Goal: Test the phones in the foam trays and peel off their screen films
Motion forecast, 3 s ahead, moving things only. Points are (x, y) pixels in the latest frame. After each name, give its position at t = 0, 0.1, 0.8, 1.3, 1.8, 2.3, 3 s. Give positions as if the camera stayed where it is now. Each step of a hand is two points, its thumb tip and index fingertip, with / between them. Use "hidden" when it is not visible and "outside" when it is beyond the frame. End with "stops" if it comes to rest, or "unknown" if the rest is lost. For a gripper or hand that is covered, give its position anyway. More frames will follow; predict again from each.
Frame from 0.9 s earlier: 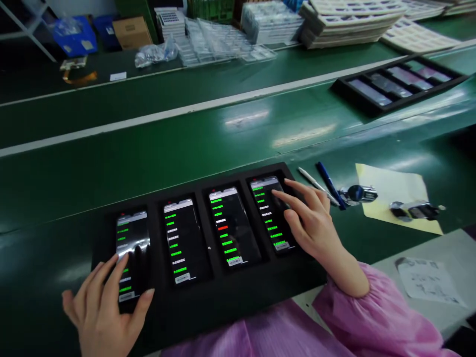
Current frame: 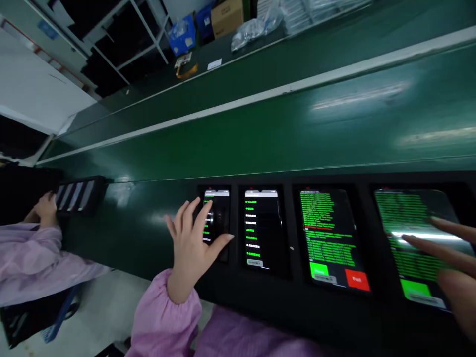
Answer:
left hand: (228, 230)/(212, 204) (216, 226)/(203, 206) (217, 222)/(207, 201) (219, 264)/(208, 235) (250, 257)/(252, 232) (204, 267)/(203, 248) (255, 246)/(251, 222)

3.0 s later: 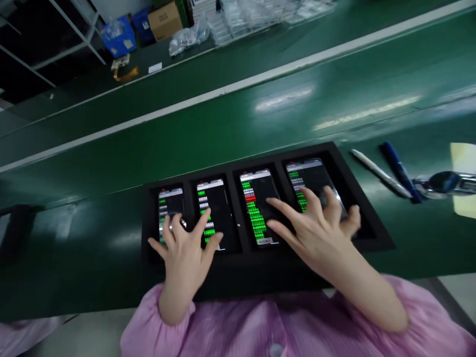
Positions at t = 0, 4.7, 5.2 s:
left hand: (211, 233)/(206, 214) (188, 265)/(175, 244) (174, 246)/(157, 227)

